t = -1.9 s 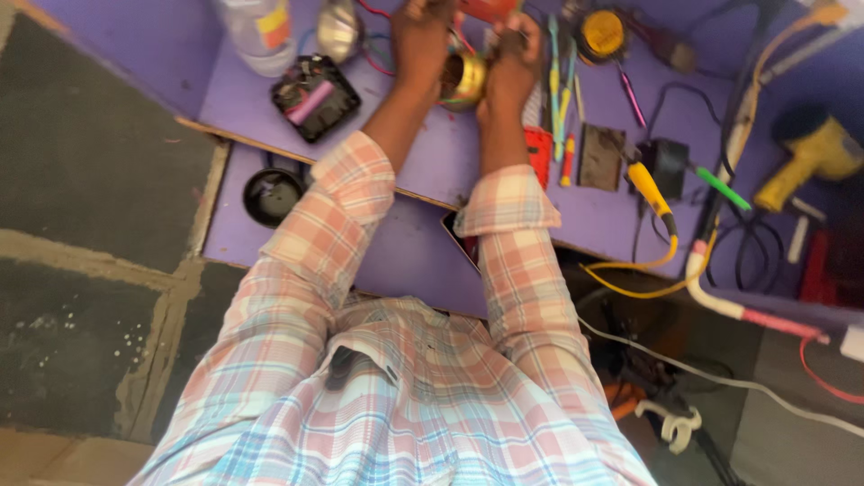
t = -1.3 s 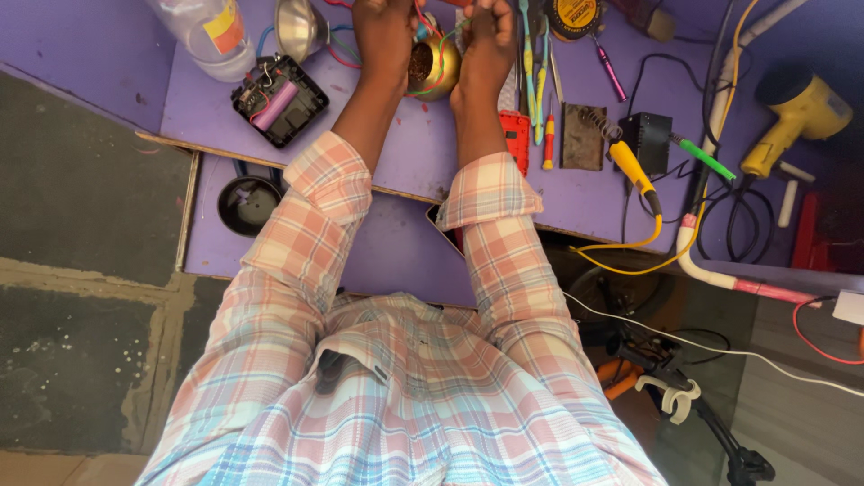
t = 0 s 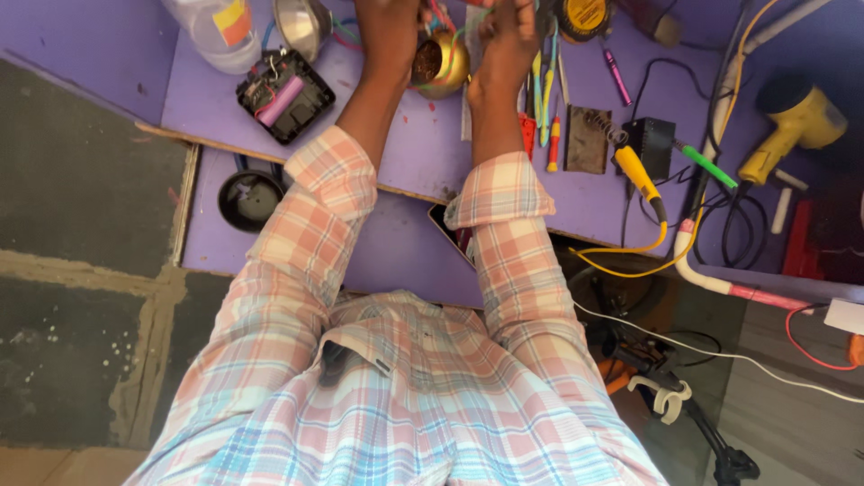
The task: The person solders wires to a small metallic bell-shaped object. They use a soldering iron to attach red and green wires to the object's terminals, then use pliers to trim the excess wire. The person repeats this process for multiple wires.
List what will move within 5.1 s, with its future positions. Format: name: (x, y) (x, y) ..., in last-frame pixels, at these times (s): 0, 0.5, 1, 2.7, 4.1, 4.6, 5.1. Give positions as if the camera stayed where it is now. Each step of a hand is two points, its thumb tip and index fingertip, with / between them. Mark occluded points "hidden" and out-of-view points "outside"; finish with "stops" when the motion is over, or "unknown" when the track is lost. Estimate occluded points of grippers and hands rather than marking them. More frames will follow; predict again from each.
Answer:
silver bell-shaped reflector: (301, 24) (301, 24) (301, 24) (301, 24) (301, 24) (301, 24) (353, 79)
twisted red and green wires: (437, 24) (437, 18) (438, 18) (439, 62) (449, 60) (434, 128) (434, 162)
right hand: outside outside/(491, 9) (496, 2)/(498, 9) (485, 14)/(480, 6) (492, 7)/(482, 13) (462, 73)/(472, 56) (477, 125)/(482, 111)

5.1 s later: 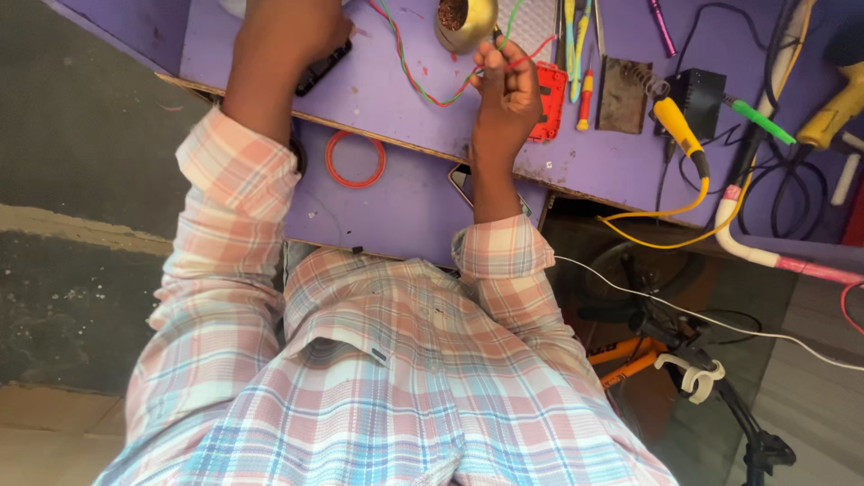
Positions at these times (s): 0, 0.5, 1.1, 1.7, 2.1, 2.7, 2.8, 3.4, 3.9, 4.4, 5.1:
silver bell-shaped reflector: outside (386, 43) (360, 137) (378, 169) (374, 146) (393, 156) (394, 156) (393, 161) (392, 163) (397, 163) (399, 157)
twisted red and green wires: (445, 101) (477, 174) (494, 283) (451, 276) (443, 270) (454, 248) (478, 250) (490, 257) (483, 262) (492, 253) (498, 250)
left hand: (350, 25)/(334, 3) (390, 88)/(361, 15) (353, 176)/(346, 55) (378, 211)/(337, 97) (383, 193)/(330, 97) (404, 217)/(341, 105) (402, 220)/(341, 111) (402, 226)/(345, 126) (401, 227)/(345, 128) (406, 227)/(354, 129) (411, 221)/(350, 110)
right hand: (493, 55)/(500, 39) (587, 151)/(597, 136) (559, 209)/(541, 185) (488, 211)/(471, 202) (479, 237)/(463, 211) (464, 263)/(467, 231) (465, 260)/(468, 230) (440, 255)/(454, 212) (430, 262)/(445, 217) (444, 228)/(454, 218) (455, 230)/(465, 224)

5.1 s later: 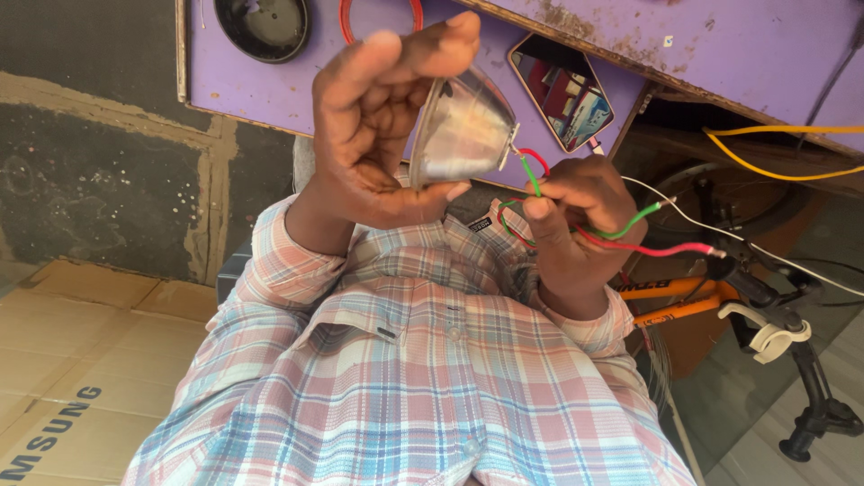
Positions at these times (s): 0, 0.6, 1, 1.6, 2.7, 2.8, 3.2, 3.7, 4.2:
silver bell-shaped reflector: (462, 131) (453, 98) (461, 82) (464, 82) (463, 75) (464, 77) (466, 79) (485, 47) (480, 33)
twisted red and green wires: (581, 232) (577, 234) (545, 236) (519, 239) (534, 201) (527, 201) (532, 201) (543, 205) (500, 178)
left hand: (467, 188)/(385, 35) (408, 161)/(467, 9) (424, 135)/(469, 7) (429, 136)/(470, 10) (415, 119)/(468, 11) (417, 118)/(470, 10) (421, 124)/(472, 9) (444, 84)/outside (467, 119)/(462, 91)
right hand: (525, 200)/(539, 187) (512, 187)/(536, 173) (489, 191)/(510, 175) (465, 199)/(484, 189) (489, 176)/(510, 157) (487, 179)/(517, 149) (486, 185)/(527, 149) (485, 172)/(527, 128) (459, 164)/(508, 99)

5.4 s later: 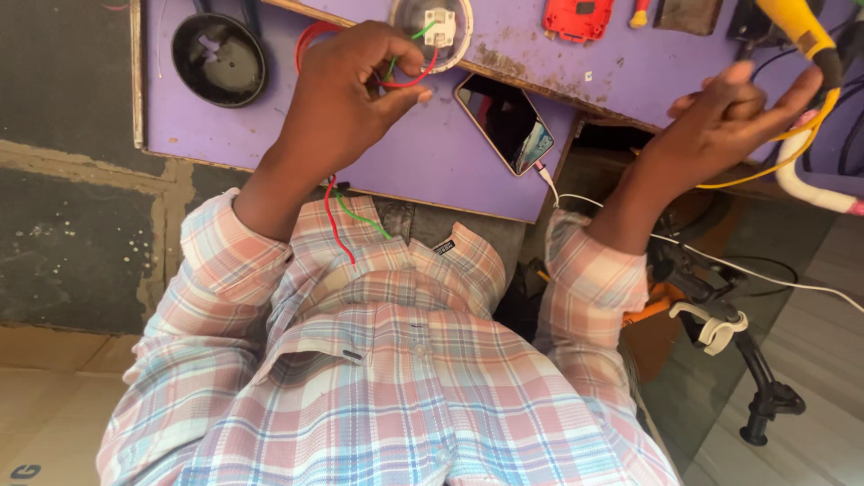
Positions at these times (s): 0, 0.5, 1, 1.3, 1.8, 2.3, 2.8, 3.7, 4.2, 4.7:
silver bell-shaped reflector: (432, 30) (422, 19) (423, 21) (425, 19) (423, 14) (423, 13) (423, 9) (427, 11) stops
yellow soldering iron: (797, 24) (833, 2) (797, 185) (603, 156) (595, 126) (599, 123) (596, 121) (601, 111) (592, 114) (571, 132)
left hand: (430, 96)/(413, 67) (431, 69)/(410, 52) (422, 54)/(413, 38) (427, 63)/(417, 40) (424, 57)/(413, 41) (423, 56)/(418, 38) (425, 54)/(419, 37) (411, 59)/(412, 39) (405, 34)/outside (409, 5)/outside
right hand: (742, 75)/(810, 73) outside/(800, 11) (814, 195)/(810, 175) (612, 169)/(619, 134) (604, 131)/(603, 104) (607, 123)/(603, 100) (601, 123)/(599, 99) (606, 112)/(603, 86) (596, 117)/(595, 90) (570, 132)/(577, 104)

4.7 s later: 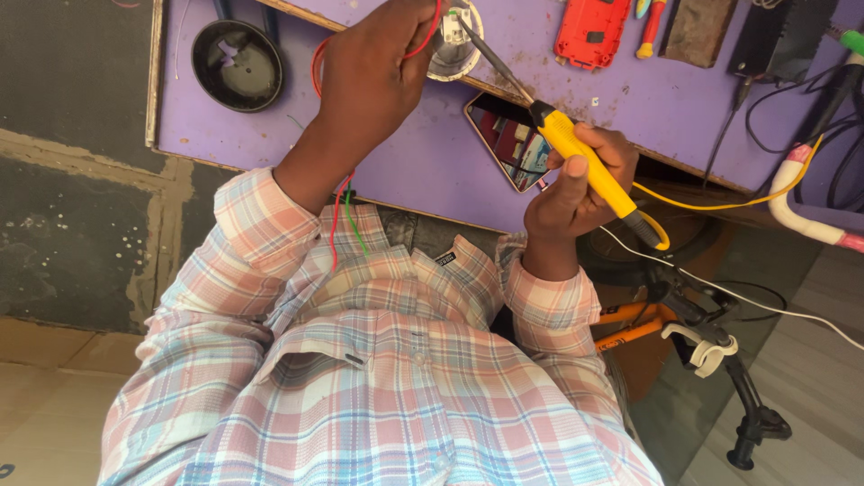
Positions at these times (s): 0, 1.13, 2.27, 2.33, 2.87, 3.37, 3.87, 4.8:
silver bell-shaped reflector: (452, 39) (452, 39) (452, 39) (452, 39) hidden hidden hidden (446, 63)
twisted red and green wires: (343, 200) (324, 191) hidden hidden hidden hidden hidden hidden
yellow soldering iron: (582, 159) (667, 192) (669, 221) (672, 215) (660, 205) (657, 213) (641, 227) (614, 223)
short thin green wire: (296, 121) (296, 121) (296, 121) (296, 121) (296, 121) (303, 135) (371, 145) hidden
left hand: (430, 31)/(432, 10) outside/(345, 26) unknown
right hand: (582, 160)/(587, 133) (664, 206)/(693, 175) (676, 240)/(693, 202) (679, 238)/(697, 200) (667, 226)/(689, 190) (664, 234)/(687, 196) (645, 250)/(666, 208) (604, 232)/(637, 208)

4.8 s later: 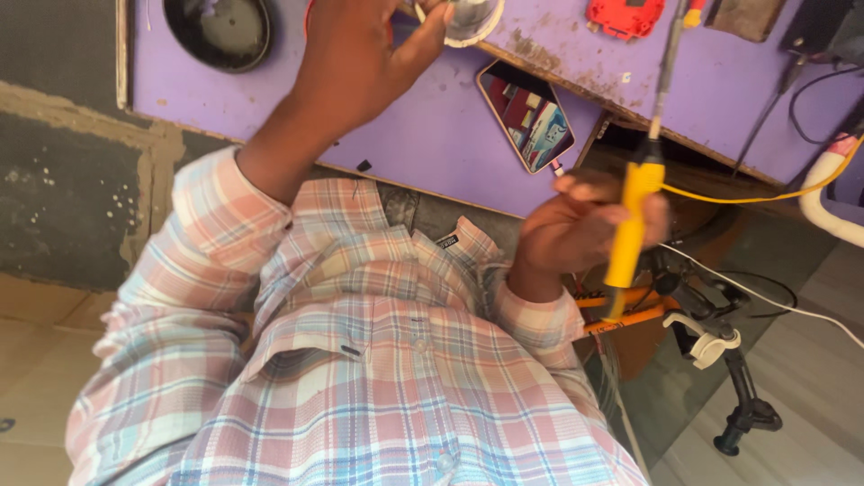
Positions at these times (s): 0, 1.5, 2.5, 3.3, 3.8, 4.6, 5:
silver bell-shaped reflector: (467, 18) (504, 5) outside outside (510, 4) stops
yellow soldering iron: (636, 212) (594, 109) (571, 49) (588, 15) (679, 214) hidden hidden
left hand: (445, 19)/(434, 20) (442, 91)/(469, 55) outside outside unknown
right hand: (625, 221)/(662, 197) (526, 70)/(588, 97) (496, 23)/(576, 26) (517, 0)/outside (674, 221)/(717, 187) (852, 7)/(827, 24) (749, 67)/(749, 67)

